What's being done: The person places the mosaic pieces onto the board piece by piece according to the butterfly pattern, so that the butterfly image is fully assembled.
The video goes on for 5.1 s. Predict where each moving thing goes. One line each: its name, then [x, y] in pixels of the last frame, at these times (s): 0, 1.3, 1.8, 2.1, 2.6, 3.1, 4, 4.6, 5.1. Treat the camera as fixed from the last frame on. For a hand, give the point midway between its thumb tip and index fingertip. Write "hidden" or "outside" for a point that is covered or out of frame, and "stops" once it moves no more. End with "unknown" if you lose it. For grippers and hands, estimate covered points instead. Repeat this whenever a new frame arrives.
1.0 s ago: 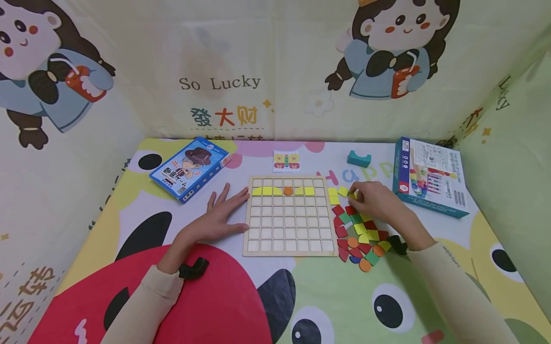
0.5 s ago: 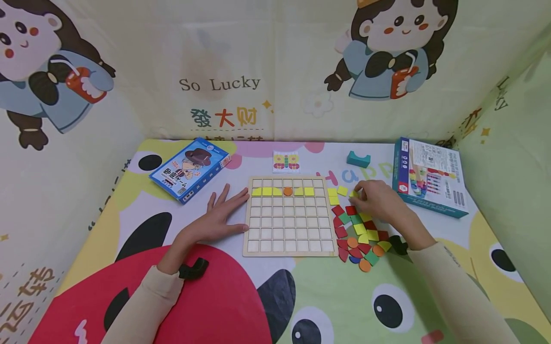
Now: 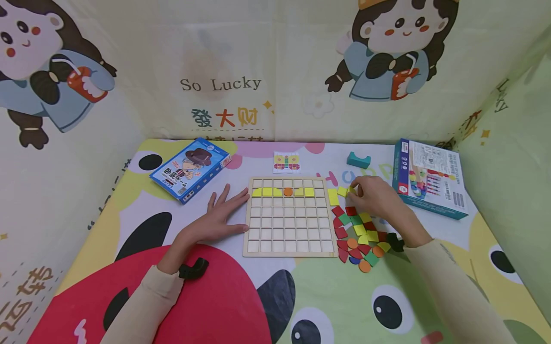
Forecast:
yellow shaped mosaic tile: [352, 191] [318, 192] stops
yellow square mosaic tile: [342, 192] [342, 192] [342, 192] [341, 191] [339, 189] [302, 195] [256, 201] stops
right hand: [349, 195] [322, 194] [342, 191] [345, 195] [342, 194] [305, 199] [258, 204] stops

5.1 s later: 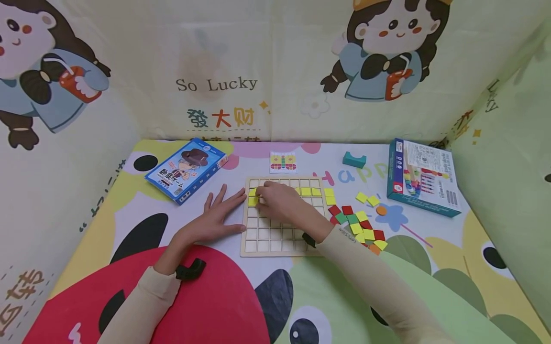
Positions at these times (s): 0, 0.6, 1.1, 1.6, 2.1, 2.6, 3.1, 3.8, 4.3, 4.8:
orange round mosaic tile: [381, 210] [381, 210] [381, 209] [381, 208] [382, 206] [346, 202] [308, 199] [273, 200] [266, 201] [264, 201]
right hand: [256, 203] [313, 204] [369, 208] [380, 214] [378, 213] [345, 206] [305, 203] [270, 203] [261, 205] [262, 203]

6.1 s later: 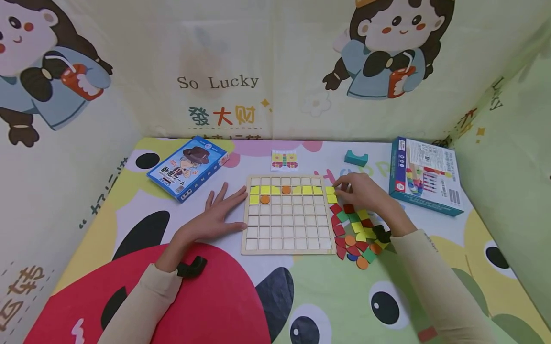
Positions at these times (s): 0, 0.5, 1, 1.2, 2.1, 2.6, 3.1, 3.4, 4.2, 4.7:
yellow square mosaic tile: [331, 190] [330, 188] [330, 187] [331, 187] [302, 186] [278, 198] stops
right hand: [335, 192] [335, 189] [333, 190] [334, 191] [307, 191] [281, 202] [278, 203] [279, 203] [325, 193] [338, 199]

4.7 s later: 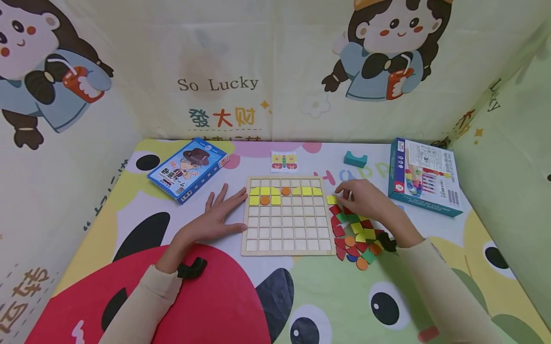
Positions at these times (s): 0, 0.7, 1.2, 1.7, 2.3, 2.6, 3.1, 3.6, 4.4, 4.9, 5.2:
green square mosaic tile: [342, 218] [342, 218] [341, 216] [343, 217] [339, 211] [318, 206] [291, 201] stops
right hand: [337, 200] [342, 222] [341, 222] [345, 223] [341, 218] [321, 211] [292, 206] [286, 203] [307, 198] [337, 201] [337, 202]

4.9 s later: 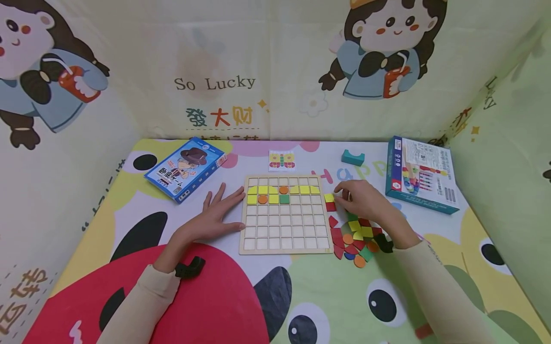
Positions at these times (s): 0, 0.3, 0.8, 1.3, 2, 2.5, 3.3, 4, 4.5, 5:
yellow square mosaic tile: [329, 198] [329, 198] [329, 197] [330, 198] [332, 193] [328, 192] [296, 198] stops
right hand: [334, 199] [334, 201] [334, 201] [333, 200] [335, 199] [331, 196] [297, 203] [304, 201] [334, 207] [347, 240]

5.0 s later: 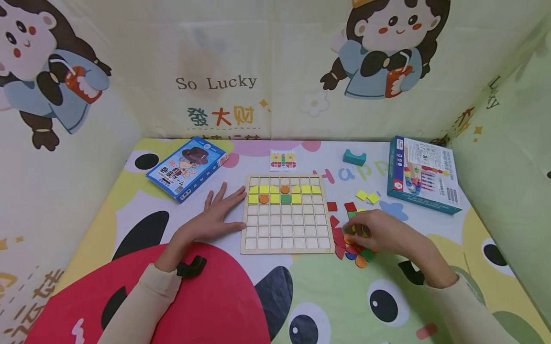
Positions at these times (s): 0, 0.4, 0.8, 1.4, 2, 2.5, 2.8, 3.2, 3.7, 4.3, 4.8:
orange round mosaic tile: [349, 239] [349, 237] [347, 229] [347, 228] [326, 206] [309, 198] stops
right hand: [348, 240] [348, 241] [346, 236] [347, 235] [326, 212] [308, 202] [306, 202] [306, 203] [314, 202] [343, 196] [365, 196]

